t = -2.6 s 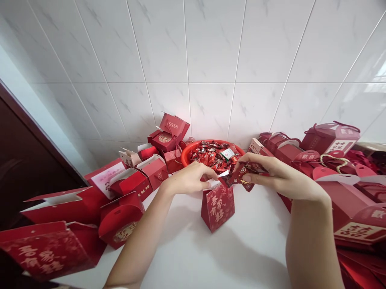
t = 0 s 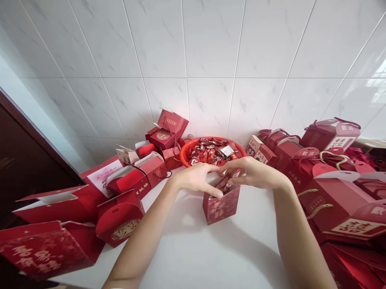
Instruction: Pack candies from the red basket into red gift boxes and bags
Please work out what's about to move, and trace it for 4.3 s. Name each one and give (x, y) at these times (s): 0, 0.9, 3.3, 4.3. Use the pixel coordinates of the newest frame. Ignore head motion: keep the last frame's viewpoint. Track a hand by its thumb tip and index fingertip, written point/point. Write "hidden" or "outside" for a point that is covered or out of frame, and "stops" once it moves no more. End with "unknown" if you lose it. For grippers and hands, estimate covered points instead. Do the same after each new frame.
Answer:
red floral gift bag: (221, 203) (222, 188) hidden hidden
small red gift box with round gold emblem: (120, 219) (120, 219) (117, 226) (215, 206)
left hand: (224, 198)/(225, 176) (216, 168)/(225, 163) (96, 216)/(95, 206) (204, 179)/(204, 184)
right hand: (228, 181)/(219, 177) (228, 166)/(234, 176) outside (212, 195)/(213, 199)

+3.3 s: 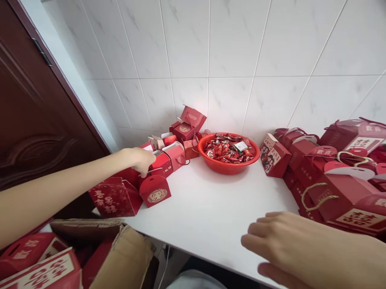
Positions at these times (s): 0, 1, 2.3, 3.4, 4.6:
small red gift box with round gold emblem: (155, 188) (227, 187) (218, 182) (222, 179) (222, 179)
left hand: (143, 178)/(144, 171) (219, 164)/(219, 168) (204, 181)/(210, 173) (220, 153)/(223, 143) (212, 156)/(215, 154)
right hand: (254, 263)/(254, 260) (225, 177)/(226, 181) (231, 183)/(236, 178) (231, 147)/(229, 142) (241, 133)/(242, 138)

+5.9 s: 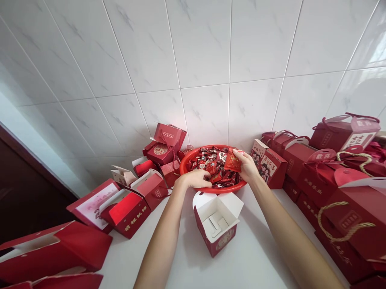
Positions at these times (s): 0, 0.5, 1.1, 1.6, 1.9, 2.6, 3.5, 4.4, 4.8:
bunch of candies with orange-red packet: (231, 161) (233, 159) (233, 159) (234, 159) (234, 159) (234, 160) (233, 159) (224, 188) (214, 218)
red and white wrapped candies: hidden hidden hidden (217, 178) (216, 173) (207, 159) (211, 161) (217, 236) (217, 236)
left hand: (209, 186)/(213, 181) (211, 169)/(211, 166) (221, 179)/(219, 174) (218, 185)/(220, 176) (218, 178)/(216, 178) (211, 161)/(209, 152) (214, 163)/(214, 153) (204, 190)/(206, 190) (200, 208)/(199, 197)
right hand: (233, 149)/(231, 152) (235, 148)/(237, 151) (235, 148)/(237, 151) (235, 149)/(237, 151) (235, 149)/(237, 151) (235, 149)/(236, 151) (234, 148)/(234, 150) (210, 194)/(220, 192) (207, 203)/(212, 195)

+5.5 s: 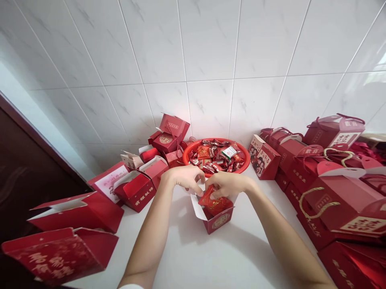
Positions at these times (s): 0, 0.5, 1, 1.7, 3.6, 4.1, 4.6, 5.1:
small red gift box with round gold emblem: (215, 210) (217, 211) (218, 215) (217, 220) hidden (364, 146) stops
red floral gift bag: (60, 255) (60, 255) (60, 255) (60, 255) (60, 255) (60, 258) (109, 239) (202, 218)
bunch of candies with orange-red packet: (214, 201) (217, 211) hidden hidden hidden hidden hidden hidden
left hand: (202, 197)/(203, 187) (199, 208)/(203, 193) (206, 202)/(209, 189) (216, 216)/(215, 208) outside/(256, 269) outside unknown
right hand: (212, 200)/(207, 197) (231, 193)/(233, 188) unknown

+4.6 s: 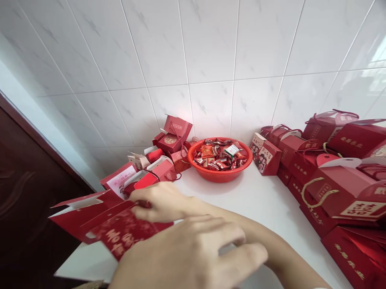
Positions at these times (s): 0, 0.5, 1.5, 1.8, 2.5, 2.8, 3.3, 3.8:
red floral gift bag: (125, 232) (210, 211) (222, 192) stops
handful of red and pink wrapped candies: hidden hidden hidden (215, 162) (231, 146) (231, 144) (226, 147) (223, 150)
right hand: (136, 212)/(141, 211) (207, 185)/(201, 181) (216, 169)/(215, 164) (218, 163)/(222, 163) (227, 143)/(230, 148) (230, 141)/(230, 145) (225, 141)/(228, 149) (220, 149)/(220, 149)

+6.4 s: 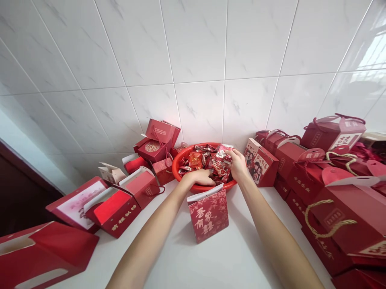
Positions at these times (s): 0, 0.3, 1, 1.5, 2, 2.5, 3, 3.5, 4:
handful of red and pink wrapped candies: (224, 153) (225, 153) (226, 153) (220, 157) (219, 159) (221, 157) (227, 154) (234, 151) (233, 151)
left hand: (213, 186)/(212, 185) (212, 183)/(215, 183) (212, 165)/(210, 157) (210, 163)/(207, 155) (212, 164)/(210, 156) (216, 164)/(211, 160) (208, 159)/(206, 154) (209, 166)/(213, 160) (206, 156)/(205, 155)
right hand: (225, 151)/(226, 152) (225, 151)/(228, 152) (225, 151)/(227, 152) (219, 154)/(219, 153) (218, 155)/(220, 152) (213, 156)/(216, 155) (222, 152)/(225, 150) (229, 150)/(233, 149) (227, 150)/(232, 149)

